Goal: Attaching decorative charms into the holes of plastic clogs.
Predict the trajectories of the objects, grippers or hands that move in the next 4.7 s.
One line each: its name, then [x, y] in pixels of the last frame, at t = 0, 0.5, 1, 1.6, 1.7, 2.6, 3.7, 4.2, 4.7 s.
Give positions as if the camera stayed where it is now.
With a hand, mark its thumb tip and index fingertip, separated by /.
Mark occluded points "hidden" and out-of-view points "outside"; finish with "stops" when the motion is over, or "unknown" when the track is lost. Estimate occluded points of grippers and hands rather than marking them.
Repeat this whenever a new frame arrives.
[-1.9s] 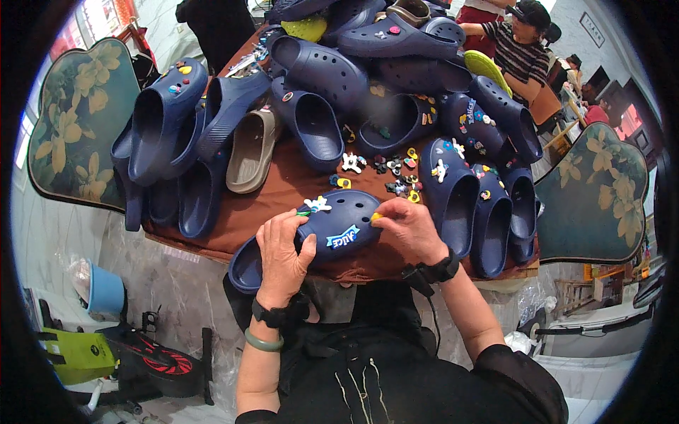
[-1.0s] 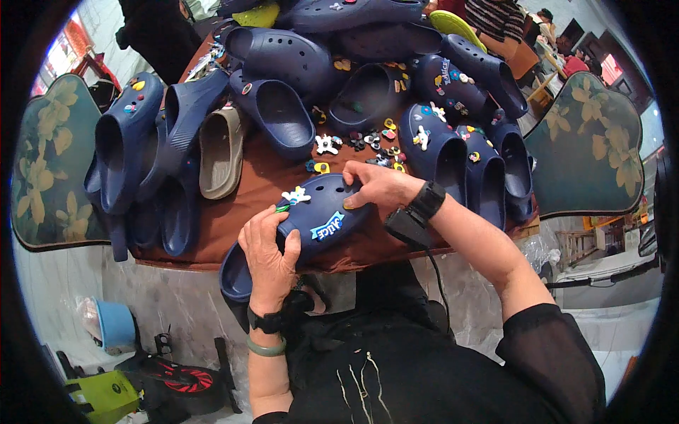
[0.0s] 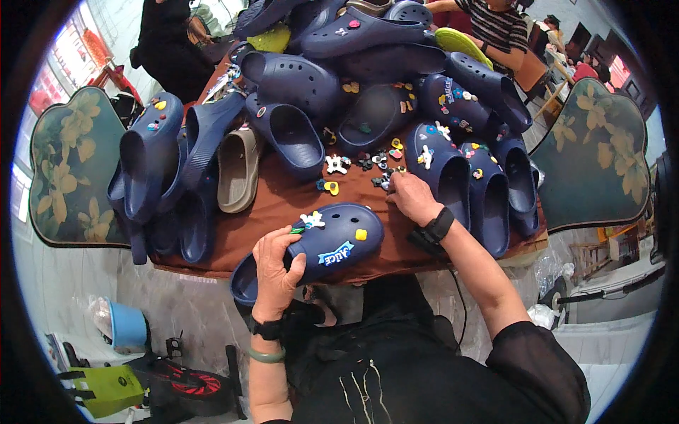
left hand: [304, 258]/[295, 238] [305, 259]/[296, 240] [305, 256]/[296, 236] [331, 242]/[318, 228] [332, 243]/[318, 228] [310, 254]/[301, 235] [304, 255]/[295, 238] stops
right hand: [388, 196]/[393, 186] [343, 213]/[340, 203] [346, 222]/[334, 216] [369, 214]/[365, 213] [370, 216]/[363, 213] [353, 227]/[344, 222] [393, 202]/[389, 190] [395, 198]/[393, 196] [403, 205]/[400, 200]

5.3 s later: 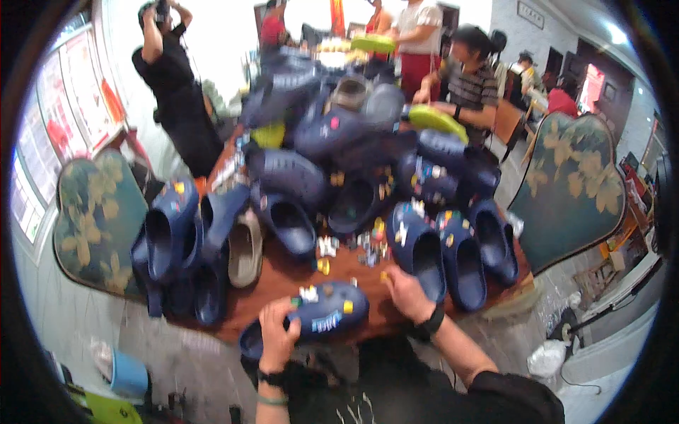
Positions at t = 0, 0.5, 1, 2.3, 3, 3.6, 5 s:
navy clog with Alice charm and heel strap: [308, 315] [306, 316] [307, 314] [309, 316] [248, 200] [245, 189] [246, 193]
small yellow square charm: [348, 306] [350, 308] [350, 305] [355, 305] [269, 166] hidden hidden
rounded yellow charm: [384, 277] [338, 292] [337, 292] [346, 297] [266, 152] [242, 151] [239, 153]
left hand: [301, 322]/[294, 308] [303, 323]/[296, 308] [307, 320]/[299, 306] [313, 328]/[283, 303] [246, 217]/[237, 210] [265, 217]/[236, 198] [322, 300]/[307, 288]
right hand: [383, 282]/[387, 275] [350, 297]/[349, 289] [360, 304]/[350, 295] [360, 320]/[369, 291] [366, 312]/[367, 297] [358, 318]/[358, 310] [364, 319]/[360, 301]

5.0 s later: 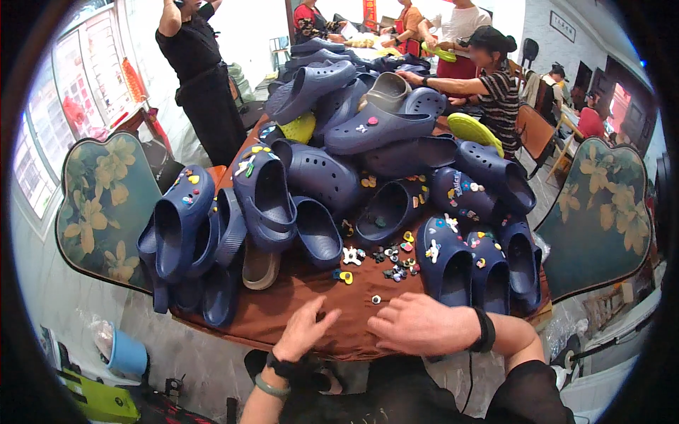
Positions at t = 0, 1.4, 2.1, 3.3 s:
navy clog with round badge: [316, 230] [345, 311] [341, 318] [340, 325]
navy clog with ribbed sole edge: [229, 225] [229, 225] [211, 226] [227, 235]
left hand: [336, 314]/[321, 299] [347, 331]/[317, 293] [247, 250]/[226, 242] [326, 345]/[323, 314]
right hand: [382, 343]/[380, 324] [369, 367]/[375, 334] [360, 337]/[371, 302] [356, 348]/[362, 316]

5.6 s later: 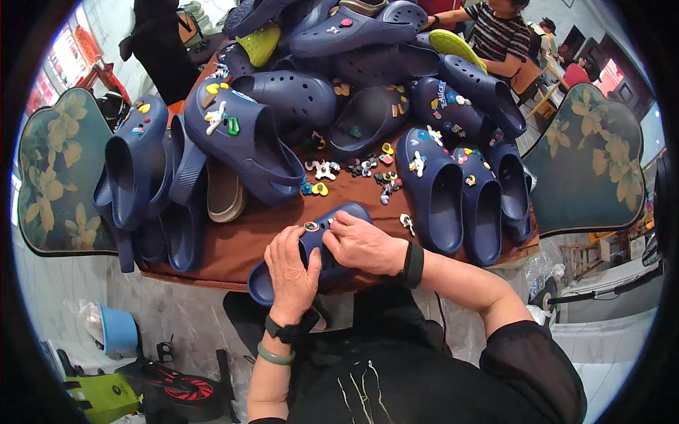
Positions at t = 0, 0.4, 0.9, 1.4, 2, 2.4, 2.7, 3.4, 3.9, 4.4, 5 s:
navy clog with round badge: [316, 252] [317, 250] [314, 237] [315, 233] stops
small white rectangular charm: [331, 222] [327, 213] [322, 203] [321, 203] [317, 199] stops
left hand: [316, 254]/[300, 230] [314, 249]/[300, 225] [310, 237]/[292, 217] [307, 235]/[291, 215] [312, 240]/[286, 213] [312, 242]/[292, 213] [315, 244]/[295, 215] [316, 245]/[294, 217] [315, 245]/[293, 217] [331, 237]/[297, 212] [324, 239]/[298, 216]
right hand: [344, 248]/[338, 238] [335, 236]/[332, 231] [387, 196]/[384, 193] [323, 252]/[322, 246] [333, 269]/[318, 251] [408, 225]/[406, 212] [403, 220]/[398, 210] [337, 238]/[338, 230] [342, 255]/[333, 241] [346, 261]/[334, 243] [408, 228]/[407, 219]

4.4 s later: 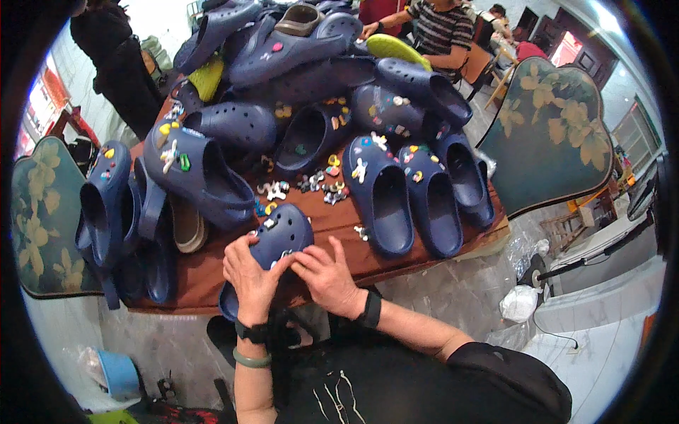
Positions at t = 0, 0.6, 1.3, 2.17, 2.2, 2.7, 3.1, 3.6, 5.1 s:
navy clog with round badge: [271, 251] [270, 256] [268, 257] [265, 264] [264, 265] [258, 267] [258, 268] [260, 269] [255, 276]
small white rectangular charm: [269, 223] [269, 226] [270, 225] [265, 237] stops
round black and white charm: [286, 255] [285, 257] [286, 254] [278, 269] [277, 271] stops
pink flamingo charm: [362, 232] [356, 233] [291, 231] [288, 253] stops
small white and pink charm: hidden hidden hidden hidden hidden [336, 190] [282, 238] stops
left hand: [288, 258]/[253, 239] [284, 261]/[255, 242] [285, 257]/[255, 241] [278, 271]/[251, 248] [278, 273]/[251, 248] [238, 258]/[232, 245] [243, 257]/[237, 248] [255, 257]/[240, 249] [216, 272]/[215, 270]
right hand: [308, 278]/[292, 264] [365, 238]/[363, 230] [302, 240]/[295, 233] [338, 217]/[325, 208] [340, 215]/[328, 206] [338, 204]/[333, 198] [291, 240]/[287, 232] [307, 256]/[290, 243] [317, 167]/[311, 159]

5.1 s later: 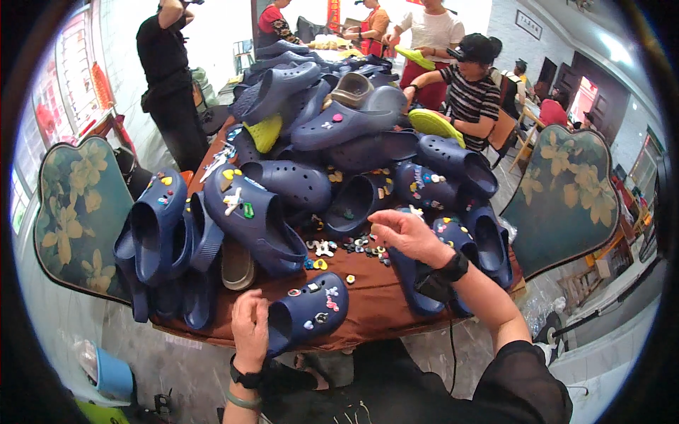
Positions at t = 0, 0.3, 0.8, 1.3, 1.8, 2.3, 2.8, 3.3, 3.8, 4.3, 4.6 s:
navy clog with Alice charm and heel strap: [253, 219] [253, 219] [253, 219] [253, 219] [253, 219] [248, 211] [265, 206] stops
navy clog with round badge: [299, 315] [299, 315] [299, 315] [299, 315] [299, 315] [299, 315] [299, 315] [299, 315] [303, 318] [246, 235] [226, 188]
plain navy clog: [289, 183] [289, 183] [288, 170] [235, 156] [356, 264] [428, 241] [415, 257] [406, 258] [387, 265] [379, 276] [377, 278]
small white rectangular charm: [313, 286] [313, 286] [313, 286] [313, 286] [313, 286] [313, 286] [313, 286] [313, 286] [317, 286] [239, 185] hidden
pale blue heart charm: [309, 324] [309, 324] [309, 324] [309, 324] [309, 324] [309, 324] [309, 324] [309, 324] [317, 324] [251, 224] hidden
round black and white charm: [321, 317] [321, 317] [321, 317] [321, 317] [321, 317] [321, 317] [321, 317] [321, 317] [329, 316] [265, 210] hidden
pink flamingo charm: [332, 305] [332, 305] [332, 305] [332, 305] [332, 305] [332, 305] [332, 305] [332, 305] [338, 301] [272, 186] hidden
small white and pink charm: [331, 291] [331, 291] [331, 291] [331, 291] [331, 291] [331, 291] [331, 291] [331, 291] [336, 289] [263, 174] hidden
left hand: [269, 306]/[267, 305] [320, 234]/[317, 210] [312, 188]/[314, 175] [195, 142]/[182, 129] [308, 248]/[295, 212] [283, 233]/[232, 212] [305, 267]/[294, 245] [268, 280]/[257, 260] [285, 330]/[276, 315] [221, 270]/[212, 282] [205, 208]/[198, 212]
right hand: [374, 230]/[367, 222] [347, 255]/[343, 248] [357, 303]/[352, 296] [353, 306]/[349, 297] [411, 328]/[392, 290] [455, 305]/[454, 275] [450, 305]/[451, 278] [443, 301]/[444, 275] [420, 304]/[427, 277] [406, 316]/[417, 289] [398, 318]/[412, 293]

